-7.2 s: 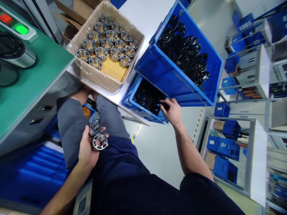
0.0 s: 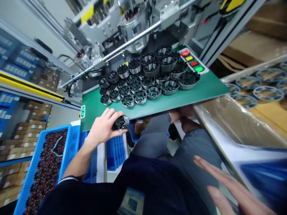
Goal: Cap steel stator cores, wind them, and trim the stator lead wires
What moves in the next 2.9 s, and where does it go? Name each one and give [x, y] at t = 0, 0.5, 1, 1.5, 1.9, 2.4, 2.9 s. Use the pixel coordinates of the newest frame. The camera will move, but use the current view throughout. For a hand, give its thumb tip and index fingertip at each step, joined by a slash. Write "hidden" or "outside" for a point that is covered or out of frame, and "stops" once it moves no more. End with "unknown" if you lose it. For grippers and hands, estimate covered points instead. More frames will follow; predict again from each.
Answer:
steel stator core: [121, 123] [114, 109] [118, 104] hidden hidden hidden hidden
steel stator core: hidden hidden hidden hidden hidden outside [219, 145]
steel stator core: hidden hidden hidden hidden hidden outside [200, 158]
left hand: [128, 128]/[124, 116] [121, 115]/[119, 102] [122, 109]/[120, 95] [285, 109]/outside [275, 99]/[272, 90] outside [226, 148]/[218, 146]

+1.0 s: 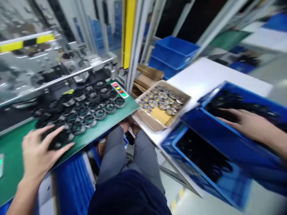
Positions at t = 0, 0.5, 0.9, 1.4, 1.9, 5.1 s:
steel stator core: [61, 139] hidden hidden hidden hidden [78, 143]
steel stator core: hidden hidden hidden [163, 98] [143, 141] [123, 142]
steel stator core: hidden hidden hidden [164, 108] [139, 154] [127, 162]
left hand: [73, 139]/[67, 125] [157, 112]/[159, 106] [156, 107]/[154, 103] [168, 110]/[166, 99] [145, 141]/[144, 141] [117, 138]/[131, 139]
right hand: [216, 114]/[221, 109] [219, 120]/[222, 111] [216, 115]/[221, 108] [239, 105]/[247, 97] [251, 98]/[251, 97] [134, 169]/[139, 156]

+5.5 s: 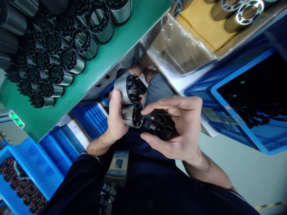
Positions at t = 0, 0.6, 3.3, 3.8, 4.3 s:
steel stator core: [124, 90] [124, 91] hidden hidden [142, 112]
steel stator core: [132, 115] [128, 118] hidden hidden [141, 128]
black plastic end cap: [159, 124] [139, 119] hidden hidden hidden
right hand: [138, 134]/[156, 102] [134, 136]/[141, 112] unknown

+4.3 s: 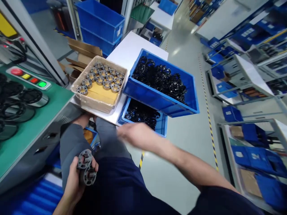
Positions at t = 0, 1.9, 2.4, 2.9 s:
steel stator core: [85, 159] hidden [67, 162] hidden
steel stator core: [88, 176] hidden [70, 180] hidden
black plastic end cap: hidden [87, 167] [87, 168] [92, 161]
right hand: [133, 125]/[133, 119] [77, 172]/[75, 155] [77, 172]/[74, 157] [84, 158]/[74, 152]

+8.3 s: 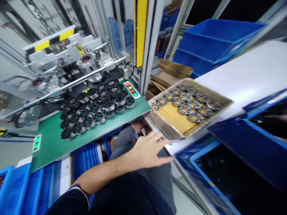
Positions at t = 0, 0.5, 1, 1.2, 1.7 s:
pair of steel stator cores: [159, 104] [166, 98] [175, 99] [180, 104] [144, 157]
bunch of black plastic end caps: hidden hidden hidden outside [239, 177]
left hand: [175, 161]/[170, 145] [166, 104]/[164, 100] [173, 100]/[175, 96] [175, 111]/[182, 100] [146, 152]/[154, 148]

